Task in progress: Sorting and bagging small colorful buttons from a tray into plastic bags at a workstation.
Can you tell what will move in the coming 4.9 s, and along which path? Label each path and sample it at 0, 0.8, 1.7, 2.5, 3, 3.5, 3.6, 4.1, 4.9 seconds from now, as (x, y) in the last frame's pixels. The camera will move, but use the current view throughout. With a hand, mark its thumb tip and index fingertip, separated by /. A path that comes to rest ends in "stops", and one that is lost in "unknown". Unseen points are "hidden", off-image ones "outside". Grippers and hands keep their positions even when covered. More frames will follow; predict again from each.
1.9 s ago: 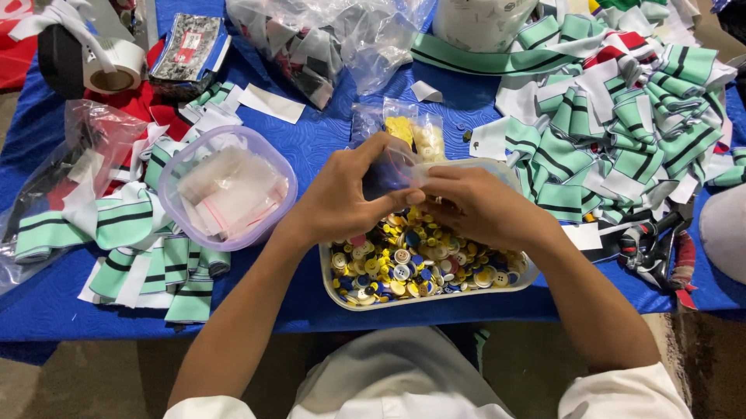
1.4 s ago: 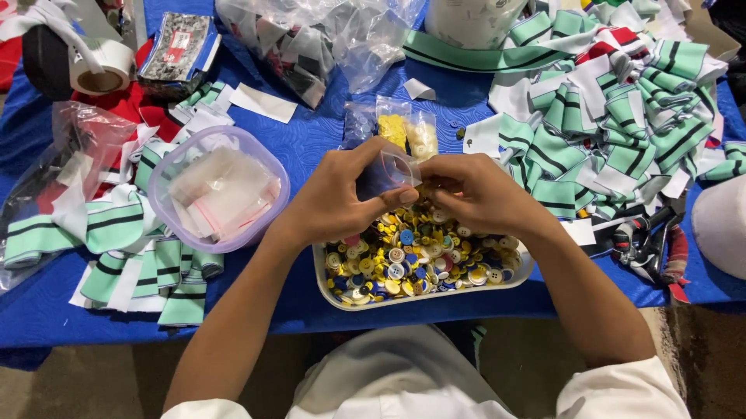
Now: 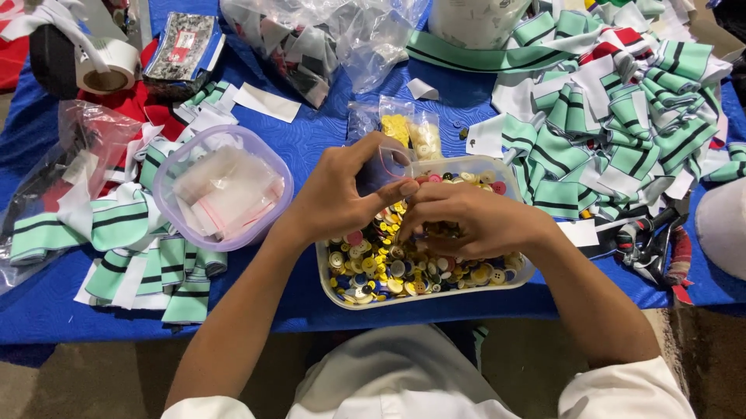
small clear zip bag of blue buttons: (384, 168) (389, 171) (398, 183) (380, 171) stops
left hand: (417, 184)/(408, 161) (422, 192)/(412, 168) (420, 210)/(417, 180) (412, 186)/(407, 175) (408, 175)/(408, 175) (406, 179)/(407, 176) (407, 180)/(408, 177) (407, 181)/(407, 176) (410, 189)/(408, 177)
right hand: (416, 247)/(404, 240) (439, 183)/(438, 168) (431, 186)/(429, 183) (424, 287)/(396, 259) (427, 233)/(408, 227) (435, 190)/(405, 187) (439, 190)/(406, 187) (431, 205)/(400, 201) (427, 226)/(423, 215)

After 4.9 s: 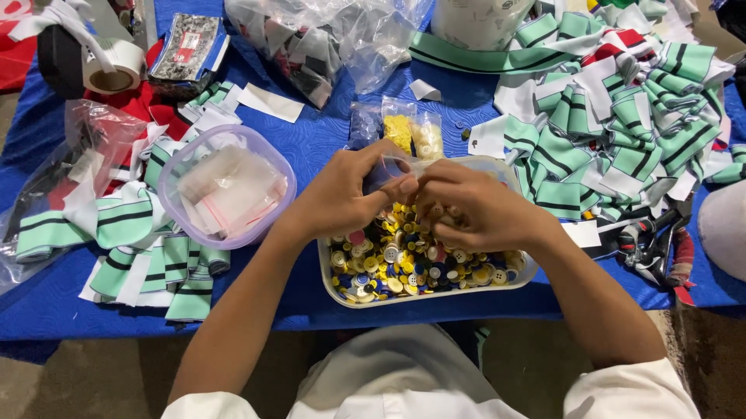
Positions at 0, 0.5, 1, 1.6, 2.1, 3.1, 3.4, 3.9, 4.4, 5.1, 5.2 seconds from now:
small clear zip bag of blue buttons: (387, 172) (397, 189) (399, 189) (402, 193) (405, 184) (401, 189) (405, 187) (402, 188) stops
left hand: (413, 188)/(412, 177) (420, 207)/(417, 185) (419, 210)/(421, 186) (419, 220)/(417, 192) (418, 212)/(418, 191) (415, 213)/(414, 190) (416, 215)/(423, 196) (414, 204)/(413, 190) (412, 204)/(410, 198) (418, 209)/(419, 207) (421, 208)/(419, 206)
right hand: (430, 226)/(426, 215) (436, 191)/(425, 193) (426, 202)/(413, 187) (429, 200)/(411, 182) (438, 185)/(419, 176) (430, 187)/(416, 175) (437, 183)/(421, 171) (434, 186)/(418, 176) (432, 195)/(413, 177) (429, 199)/(407, 181) (428, 200)/(406, 182)

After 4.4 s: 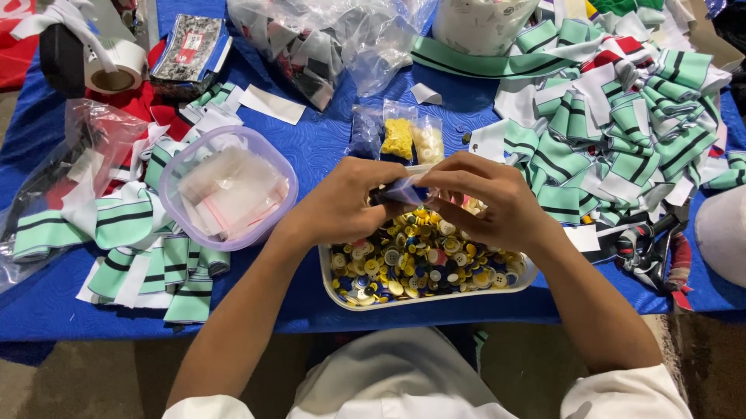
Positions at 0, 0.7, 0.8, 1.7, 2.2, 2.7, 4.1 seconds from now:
left hand: (414, 207)/(413, 201) (421, 212)/(422, 210) (424, 211)/(421, 209) (420, 215)/(429, 194) (424, 231)/(437, 185) (421, 221)/(430, 185) (410, 209)/(421, 196)

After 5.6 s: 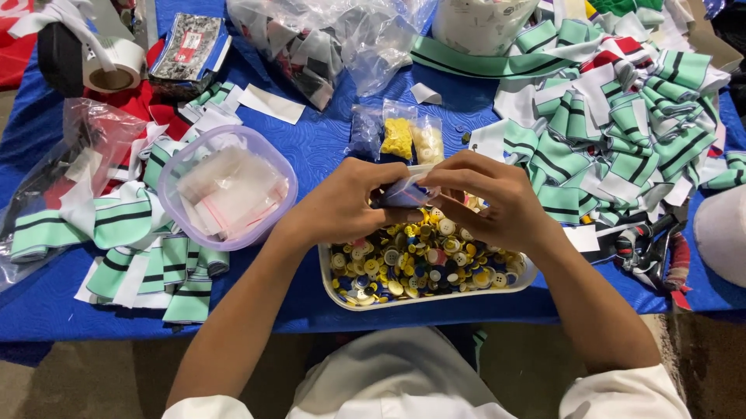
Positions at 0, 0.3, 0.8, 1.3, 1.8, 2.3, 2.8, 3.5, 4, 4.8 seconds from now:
small clear zip bag of blue buttons: (404, 191) (404, 188) (405, 189) (406, 194) (408, 191) (406, 193) (404, 181) (396, 162) (396, 169) (396, 173)
left hand: (423, 215)/(415, 198) (419, 205)/(429, 191) (425, 210)/(418, 200) (413, 211)/(414, 207) (404, 208)/(423, 200) (413, 211)/(432, 201) (417, 198)/(437, 171) (411, 178)/(412, 145) (421, 197)/(420, 156) (420, 191)/(417, 176)
right hand: (436, 196)/(422, 183) (437, 198)/(420, 181) (435, 199)/(419, 181) (432, 204)/(412, 183) (434, 201)/(416, 180) (432, 200)/(416, 183) (448, 190)/(454, 146) (418, 259)/(396, 225) (424, 225)/(414, 219) (429, 202)/(415, 196)

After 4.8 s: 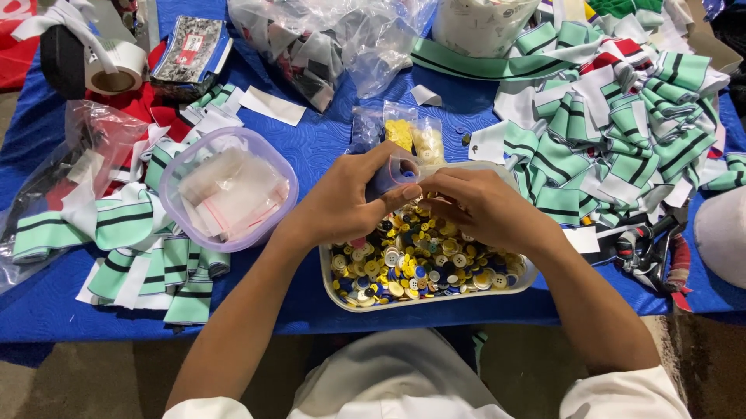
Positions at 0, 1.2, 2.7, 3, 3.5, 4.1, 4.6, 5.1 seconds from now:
right hand: (428, 203)/(415, 197) (430, 207)/(429, 202) (440, 180)/(426, 173) (438, 185)/(419, 181) (452, 183)/(423, 163) (443, 198)/(421, 183) (419, 230)/(402, 216) (438, 195)/(416, 187)

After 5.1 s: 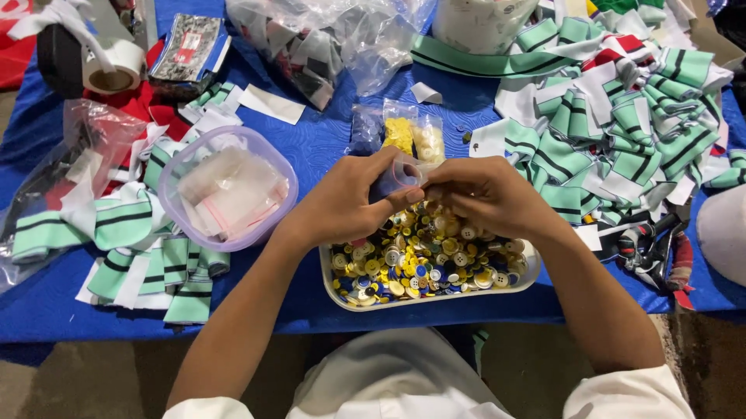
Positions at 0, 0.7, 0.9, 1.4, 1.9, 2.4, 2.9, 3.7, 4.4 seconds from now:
small clear zip bag of blue buttons: (396, 178) (400, 184) (406, 193) (405, 181) (406, 180) (404, 181) (405, 191) (407, 180) (395, 167)
left hand: (423, 195)/(414, 183) (427, 207)/(424, 183) (420, 215)/(430, 182) (417, 207)/(413, 182) (422, 205)/(418, 181) (419, 206)/(415, 185) (417, 215)/(421, 190) (421, 201)/(421, 179) (417, 184)/(418, 166)
right hand: (439, 193)/(417, 184) (450, 180)/(434, 173) (449, 185)/(444, 169) (506, 198)/(485, 189) (486, 215)/(473, 198) (483, 198)/(468, 184) (451, 191)/(436, 186) (478, 269)/(436, 203) (426, 224)/(404, 208)

